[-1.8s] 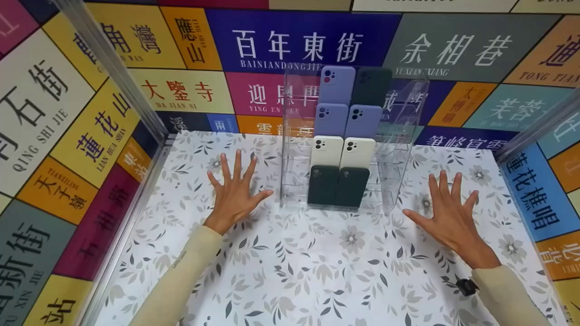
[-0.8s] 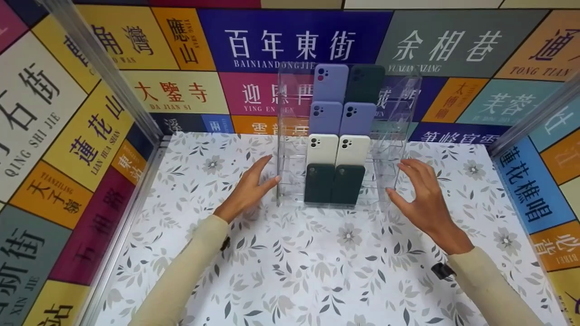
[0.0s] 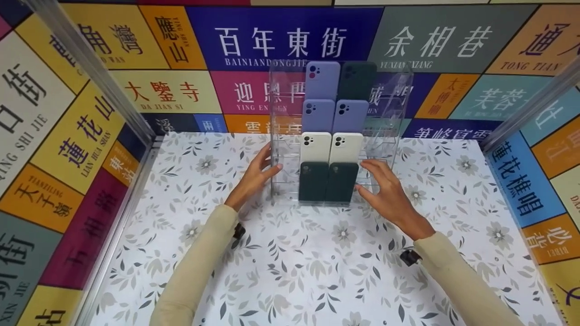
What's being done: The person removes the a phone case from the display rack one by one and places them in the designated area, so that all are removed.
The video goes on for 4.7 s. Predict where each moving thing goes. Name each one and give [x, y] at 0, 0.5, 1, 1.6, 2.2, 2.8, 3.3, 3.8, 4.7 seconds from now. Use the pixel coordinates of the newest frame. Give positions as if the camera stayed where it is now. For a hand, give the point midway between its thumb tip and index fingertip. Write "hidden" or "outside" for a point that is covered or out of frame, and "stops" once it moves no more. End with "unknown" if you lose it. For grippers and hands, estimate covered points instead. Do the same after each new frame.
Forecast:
dark green phone case: [342, 182] [342, 182] [342, 183] [343, 185] [320, 206] [305, 221] [290, 232] [278, 241] [271, 248]
right hand: [363, 171] [359, 168] [360, 167] [364, 169] [341, 186] [323, 198] [309, 207] [296, 215] [287, 220]

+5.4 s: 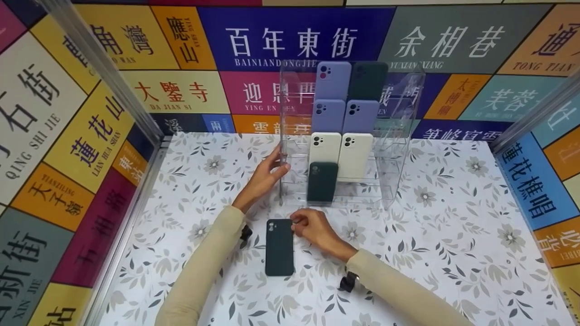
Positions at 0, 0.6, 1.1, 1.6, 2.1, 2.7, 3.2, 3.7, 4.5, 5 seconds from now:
dark green phone case: [322, 181] [322, 181] [322, 181] [322, 181] [322, 181] [322, 181] [323, 183] [327, 180] [332, 198] [326, 216]
right hand: [297, 219] [322, 211] [345, 195] [351, 178] [348, 171] [342, 169] [339, 168] [346, 166] [350, 180] [342, 194]

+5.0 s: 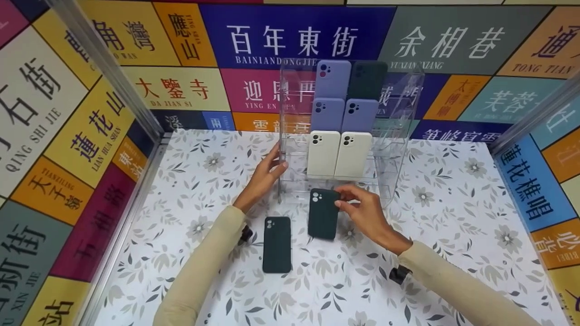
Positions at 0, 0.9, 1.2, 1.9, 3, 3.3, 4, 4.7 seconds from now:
dark green phone case: [324, 214] [314, 243] [309, 246] [303, 245] [297, 244] stops
right hand: [340, 193] [330, 214] [325, 217] [318, 218] [318, 215] [328, 211] [347, 200] [365, 184]

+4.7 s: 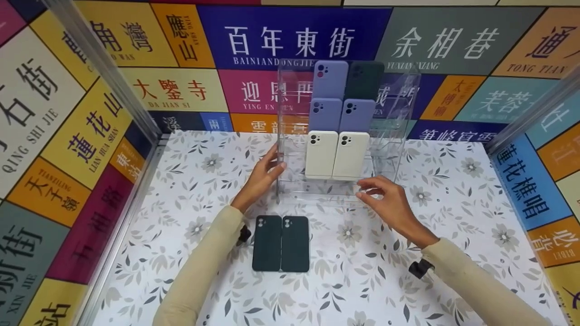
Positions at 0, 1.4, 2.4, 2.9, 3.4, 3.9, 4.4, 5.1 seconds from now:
white phone case: [351, 154] [351, 154] [349, 155] [350, 157] [354, 155] [360, 156] [358, 176] [355, 196]
right hand: [363, 184] [378, 138] [371, 138] [372, 138] [375, 138] [384, 138] [380, 157] [375, 177]

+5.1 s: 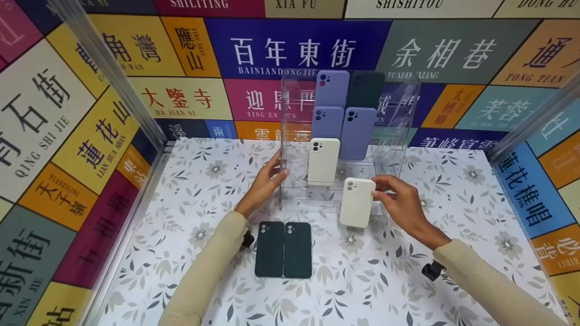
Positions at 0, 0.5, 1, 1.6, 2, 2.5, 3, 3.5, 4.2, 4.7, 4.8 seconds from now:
white phone case: [357, 203] [352, 220] [345, 235] [338, 247] [333, 247] [327, 248] stops
right hand: [376, 183] [370, 198] [362, 210] [352, 220] [347, 221] [342, 221] [339, 222] [341, 222] [357, 212] [373, 203] [375, 201]

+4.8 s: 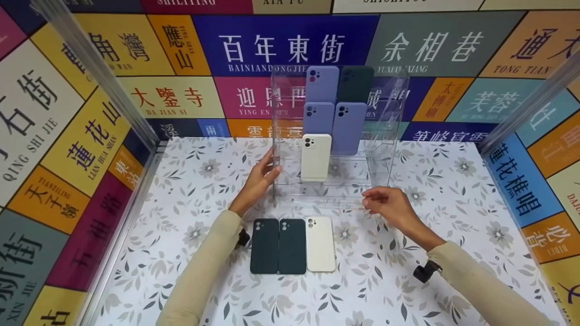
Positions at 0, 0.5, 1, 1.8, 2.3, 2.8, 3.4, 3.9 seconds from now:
right hand: [368, 195] [369, 183] [365, 169] [356, 154] [344, 148] [336, 143] stops

